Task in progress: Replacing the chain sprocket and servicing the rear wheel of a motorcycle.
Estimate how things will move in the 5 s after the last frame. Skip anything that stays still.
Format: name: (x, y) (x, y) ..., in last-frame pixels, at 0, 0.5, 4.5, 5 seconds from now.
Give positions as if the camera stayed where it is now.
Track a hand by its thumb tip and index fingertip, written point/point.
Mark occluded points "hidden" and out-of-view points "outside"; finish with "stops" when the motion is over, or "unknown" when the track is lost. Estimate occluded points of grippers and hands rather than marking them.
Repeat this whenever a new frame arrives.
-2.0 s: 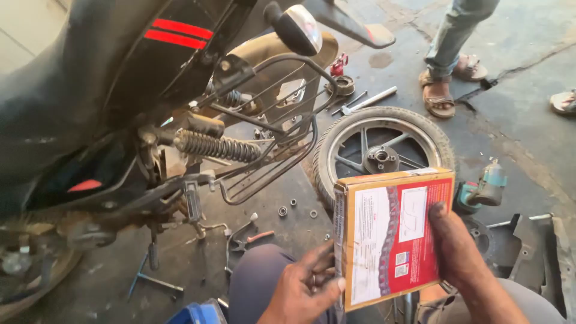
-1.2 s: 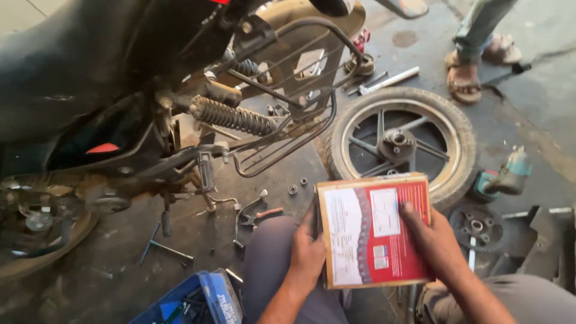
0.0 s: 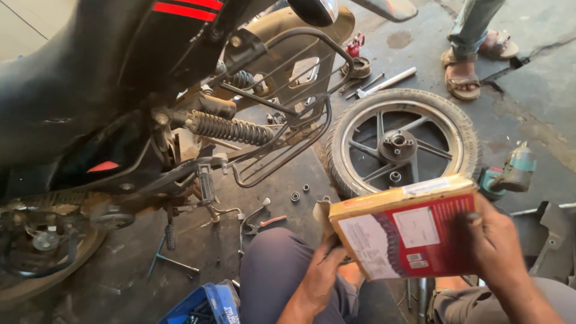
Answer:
red and yellow printed chain kit box: (407, 230) (438, 249) (464, 276) hidden
left hand: (344, 248)/(355, 235) (368, 253)/(383, 237) (390, 289)/(398, 260) (297, 237)/(311, 227)
right hand: (468, 210)/(460, 190) (487, 214)/(507, 206) unknown

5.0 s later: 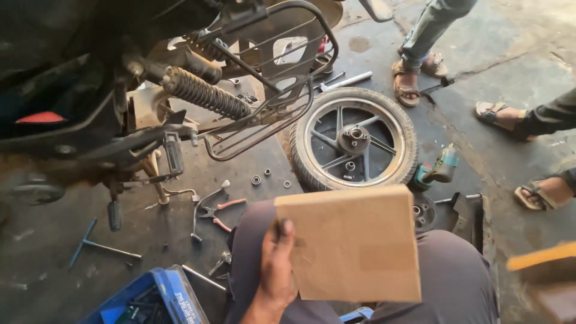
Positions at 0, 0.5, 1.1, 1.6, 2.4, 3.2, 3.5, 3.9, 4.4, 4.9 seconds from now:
plain brown cardboard box: (351, 245) (398, 243) (401, 222) (399, 224) (397, 231) (405, 219) (411, 221) (440, 203) (437, 211) (421, 225)
left hand: (297, 223)/(309, 215) (333, 211)/(349, 206) (348, 229)/(346, 218) (345, 236)/(344, 220) (353, 235)/(352, 223) (360, 251)/(344, 219) (364, 257)/(352, 225) (381, 237)/(367, 219) (371, 234)/(366, 227) (368, 237)/(366, 223)

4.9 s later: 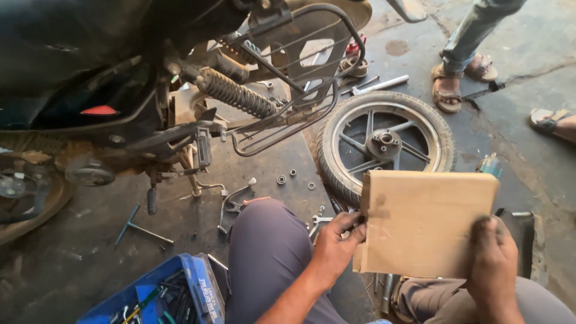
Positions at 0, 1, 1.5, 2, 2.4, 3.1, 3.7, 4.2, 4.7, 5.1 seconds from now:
plain brown cardboard box: (426, 224) (420, 213) (462, 202) hidden hidden hidden hidden (389, 245) stops
white bag with purple print: hidden hidden (350, 235) (361, 211) (354, 211) (367, 216) (353, 201) (338, 145) (338, 161) (363, 171)
small whitish plastic parts packet: hidden hidden hidden hidden hidden hidden (411, 214) (364, 238) (363, 242) (363, 242)
coiled dark drive chain: hidden hidden hidden (373, 277) (367, 271) (363, 272) (360, 273) (368, 267) (373, 263) (374, 261)
left hand: (369, 232)/(369, 219) (366, 232)/(375, 215) (341, 214)/(365, 201) (335, 208)/(348, 197) (329, 207)/(339, 200) (326, 203)/(340, 206) (324, 191)/(333, 185) (325, 148)/(326, 147) (324, 147)/(329, 148) (330, 150)/(339, 153)
right hand: (492, 222)/(473, 232) (492, 202)/(506, 180) (529, 165)/(516, 170) unknown

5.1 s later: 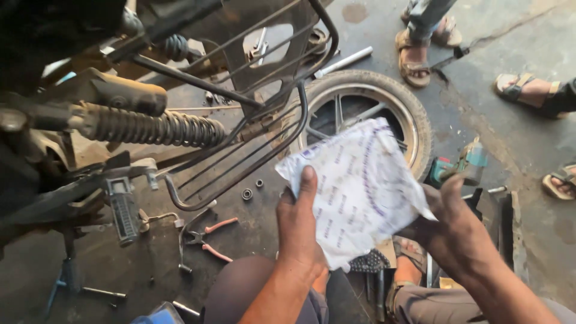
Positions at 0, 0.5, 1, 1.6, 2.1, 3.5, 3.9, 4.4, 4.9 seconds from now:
white bag with purple print: (356, 191) (400, 211) (428, 209) (440, 257) (397, 256) (481, 211) (373, 176) (421, 287) (421, 287)
new dark grey rear sprocket: hidden hidden hidden hidden hidden hidden (471, 191) (441, 183) (383, 187)
left hand: (308, 169)/(321, 163) (302, 169)/(317, 169) (314, 174)/(316, 161) (353, 200)/(346, 185) (358, 202)/(343, 191) (303, 206)/(303, 199) (300, 224)/(295, 210) (352, 251)/(356, 238) (315, 159)/(359, 158)
right hand: (418, 189)/(396, 182) (444, 197)/(424, 189) (456, 180)/(431, 174) (449, 191)/(452, 181) (376, 224)/(391, 212) (421, 214)/(406, 204) (496, 191)/(496, 190) (494, 173)/(473, 171) (421, 227)/(414, 206)

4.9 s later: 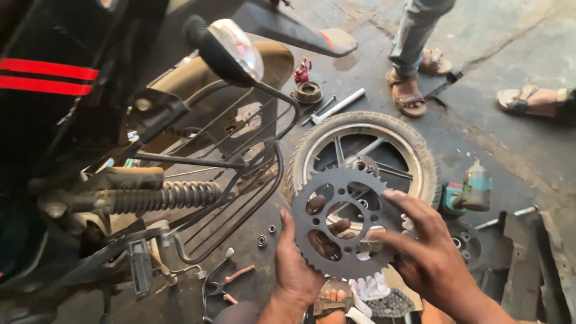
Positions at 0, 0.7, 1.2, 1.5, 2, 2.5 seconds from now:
new dark grey rear sprocket: (347, 223) (344, 225) (352, 238) (357, 239) (366, 234) (361, 231)
left hand: (281, 208)/(322, 199) (264, 219)/(321, 202) (259, 262)/(313, 214) (261, 268)/(319, 211) (276, 226)/(322, 200) (281, 222)/(333, 206)
right hand: (392, 255)/(374, 238) (379, 257)/(442, 197) (382, 259)/(467, 202) (396, 262)/(441, 204) (413, 249)/(395, 255) (418, 257)/(430, 224)

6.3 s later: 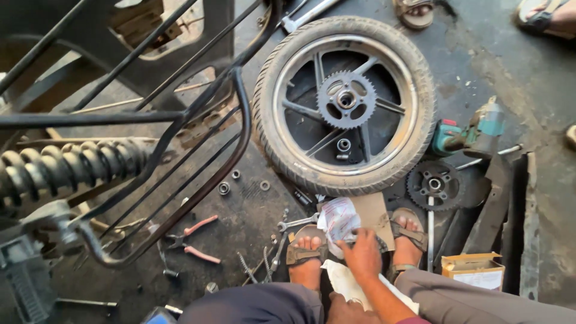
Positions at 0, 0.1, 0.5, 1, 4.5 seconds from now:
white bag with purple print: (353, 284) (353, 284) (361, 308) (356, 296) (356, 296)
coiled dark drive chain: (376, 243) (376, 243) (376, 243) (372, 241) (350, 209)
right hand: (337, 243)/(354, 230) (341, 245)/(362, 236) (330, 299)/(348, 262) (346, 244)/(351, 238) (348, 99)/(346, 105)

